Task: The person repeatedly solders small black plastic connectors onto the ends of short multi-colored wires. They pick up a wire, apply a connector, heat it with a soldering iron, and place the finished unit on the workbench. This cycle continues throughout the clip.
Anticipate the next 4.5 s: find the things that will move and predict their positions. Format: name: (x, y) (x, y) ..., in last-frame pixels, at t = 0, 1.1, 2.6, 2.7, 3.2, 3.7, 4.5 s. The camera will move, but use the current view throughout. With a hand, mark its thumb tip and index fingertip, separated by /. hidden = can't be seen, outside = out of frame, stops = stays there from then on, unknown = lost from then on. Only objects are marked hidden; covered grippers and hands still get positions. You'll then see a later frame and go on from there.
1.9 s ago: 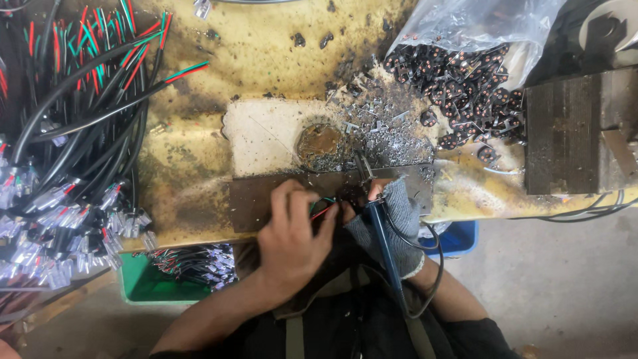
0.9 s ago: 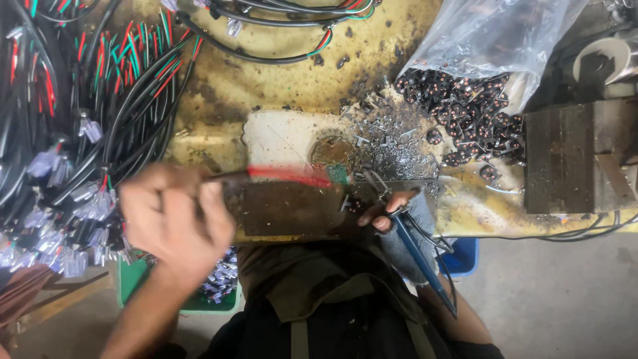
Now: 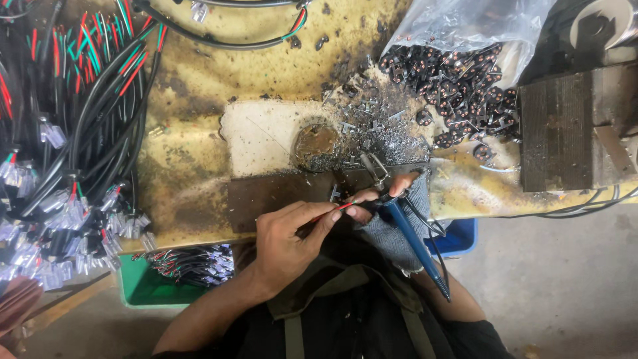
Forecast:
blue-handled soldering iron: (404, 224) (395, 233) (418, 265) (395, 276) (427, 274) (402, 287) (397, 236)
short black cable with red and green wires: (304, 224) (293, 197) (318, 224) (319, 223) (318, 220) (316, 219) (319, 214)
left hand: (334, 214)/(331, 206) (315, 187)/(306, 183) (340, 220)/(330, 212) (340, 218)/(327, 216) (340, 217)/(329, 215) stops
right hand: (350, 211)/(366, 202) (350, 210)/(378, 201) (378, 231)/(383, 235) (372, 239)/(380, 239) (391, 238)/(394, 243) (383, 243)/(390, 244) (351, 219)/(378, 201)

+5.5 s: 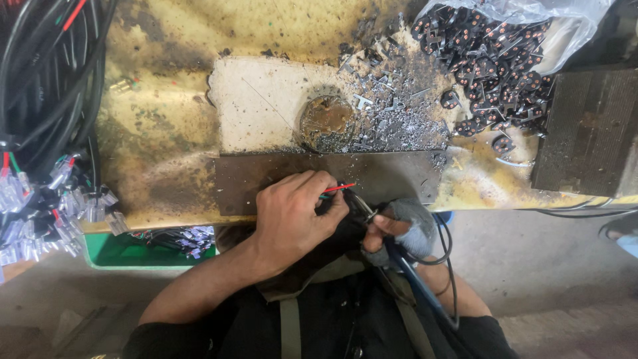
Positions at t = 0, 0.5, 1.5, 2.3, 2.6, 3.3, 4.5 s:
blue-handled soldering iron: (401, 259) (387, 241) (393, 214) (378, 226) (383, 228) (377, 228) (397, 260)
short black cable with red and green wires: (319, 196) (323, 192) (317, 192) (290, 171) (299, 185) (306, 201) (320, 202)
small round black connector: hidden hidden hidden (324, 169) (331, 195) hidden (337, 188)
left hand: (342, 195)/(331, 189) (344, 193)/(332, 188) (340, 197)/(329, 184) (310, 149)/(298, 161) (321, 167)/(309, 173) (326, 201)/(319, 196) (337, 200)/(322, 197)
right hand: (379, 216)/(379, 224) (361, 222)/(366, 213) (349, 184)/(381, 176) (333, 189)/(334, 190) (334, 199)/(344, 200) (339, 208)/(358, 191) (381, 221)/(379, 233)

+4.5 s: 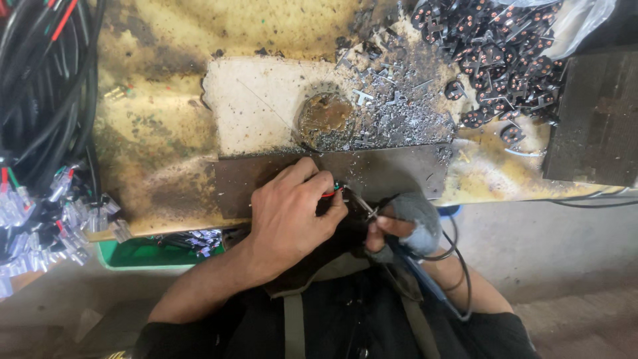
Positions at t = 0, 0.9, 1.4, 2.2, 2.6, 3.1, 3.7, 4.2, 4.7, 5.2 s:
blue-handled soldering iron: (404, 254) (411, 247) (418, 245) (432, 189) (399, 196) (410, 190) (391, 203) (398, 211) (391, 221) (388, 211)
short black cable with red and green wires: (323, 199) (321, 198) (321, 198) (320, 196) (321, 195) (323, 195) (323, 198) (324, 199) (325, 195) (268, 64)
small round black connector: (339, 185) (337, 186) (337, 186) (337, 184) (337, 185) (337, 186) (338, 189) (340, 188) (338, 184) (357, 10)
left hand: (340, 197)/(325, 195) (337, 197)/(323, 193) (335, 197)/(324, 191) (335, 195)/(322, 191) (337, 193)/(324, 190) (339, 194)/(325, 190) (338, 197)/(326, 191) (339, 195)/(327, 192) (337, 196)/(326, 190) (194, 120)/(185, 99)
right hand: (386, 216)/(385, 228) (385, 215)/(385, 220) (384, 209)/(383, 217) (448, 145)/(429, 150) (395, 169)/(387, 144) (413, 168)/(400, 152) (386, 175)/(388, 156) (395, 181)/(395, 160) (353, 185)/(385, 183) (348, 181)/(382, 171)

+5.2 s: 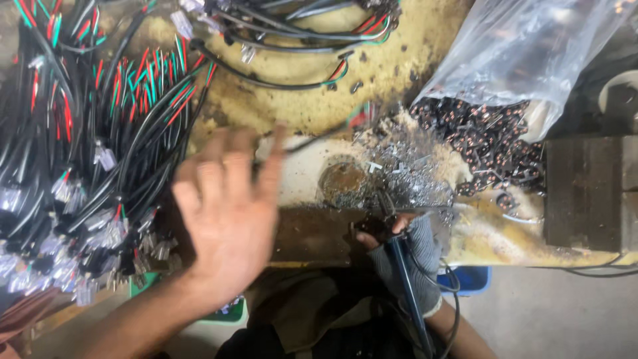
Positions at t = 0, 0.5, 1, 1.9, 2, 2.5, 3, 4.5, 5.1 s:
blue-handled soldering iron: (401, 267) (412, 271) (423, 269) (418, 273) (411, 272) (403, 281) (409, 308) (421, 321) (423, 272)
short black cable with red and green wires: (304, 144) (305, 119) stops
short black cable with red and green wires: hidden (56, 130) (339, 254) (333, 251) (333, 240) (326, 250) (336, 246) stops
small round black connector: (371, 108) (385, 59) stops
left hand: (248, 180)/(246, 166) (143, 209)/(150, 218) (362, 258)/(354, 254) (353, 244)/(347, 237) (347, 232)/(341, 228) (347, 241)/(344, 239) (356, 244)/(347, 242) stops
right hand: (364, 238)/(394, 230) (380, 250)/(390, 233) (382, 244)/(410, 234) (367, 252)/(399, 238) (368, 248)/(399, 235) (370, 261)/(399, 243) (389, 274)/(394, 277) (395, 283)/(401, 286) (384, 261)/(400, 253)

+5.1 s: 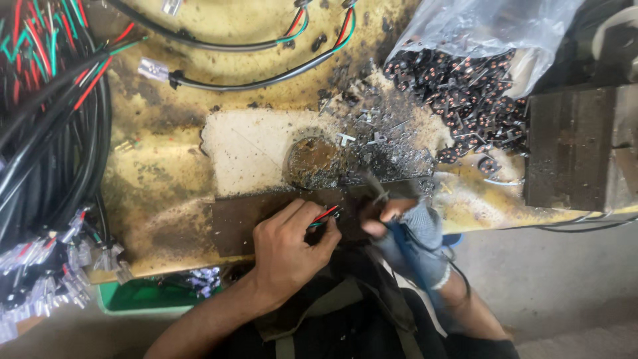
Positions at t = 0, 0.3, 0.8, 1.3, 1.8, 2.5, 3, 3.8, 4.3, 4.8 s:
blue-handled soldering iron: (403, 244) (396, 249) (388, 246) (387, 252) (366, 258) (374, 258) (410, 280) (410, 280) (410, 283) (412, 276)
short black cable with red and green wires: (313, 225) (312, 228) (305, 231) (292, 225) (314, 244) (312, 230) (317, 232) stops
small round black connector: (336, 213) (334, 212) (331, 209) (325, 225) (324, 218) (329, 220) stops
left hand: (333, 220)/(321, 217) (334, 223)/(324, 213) (325, 215)/(318, 214) (312, 210)/(301, 215) (330, 234)/(326, 227) (321, 233)/(316, 223) (328, 230)/(320, 227) stops
right hand: (362, 236)/(379, 226) (348, 217)/(362, 218) (342, 217)/(350, 215) (340, 234)/(365, 223) (339, 246)/(349, 229) (346, 240)/(356, 223) (369, 254)/(375, 256) (369, 251)/(383, 245) (367, 252)/(376, 254) (372, 250)/(383, 248)

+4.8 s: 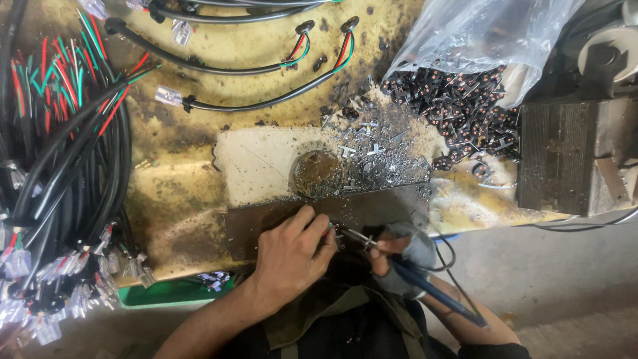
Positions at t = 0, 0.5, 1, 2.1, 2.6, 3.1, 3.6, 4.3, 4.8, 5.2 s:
blue-handled soldering iron: (411, 274) (415, 271) (408, 275) (391, 260) (459, 178) (407, 220) (428, 203) (378, 235) (379, 244) (418, 239)
short black cable with red and green wires: (323, 237) (322, 235) (322, 232) (322, 228) (320, 225) (321, 223) (325, 221) (304, 234) (241, 85) (241, 85)
short black cable with red and green wires: hidden hidden hidden hidden hidden hidden hidden (73, 114) (61, 147) (264, 223)
small round black connector: (335, 226) (335, 226) (334, 221) (332, 220) (332, 216) (332, 213) (334, 211) (337, 212) outside outside
left hand: (332, 233)/(323, 230) (331, 233)/(322, 229) (331, 230)/(322, 225) (327, 229)/(319, 222) (329, 222)/(320, 217) (330, 219)/(319, 217) (331, 218)/(320, 215) (321, 231)/(299, 212) (116, 184)/(100, 179) (240, 240)/(239, 223)
right hand: (373, 249)/(384, 248) (379, 238)/(383, 243) (370, 247)/(377, 241) (367, 244)/(377, 234) (450, 143)/(465, 135) (407, 204)/(404, 186) (400, 193)/(419, 170) (342, 208)/(365, 199) (337, 210)/(367, 198) (382, 209)/(387, 193)

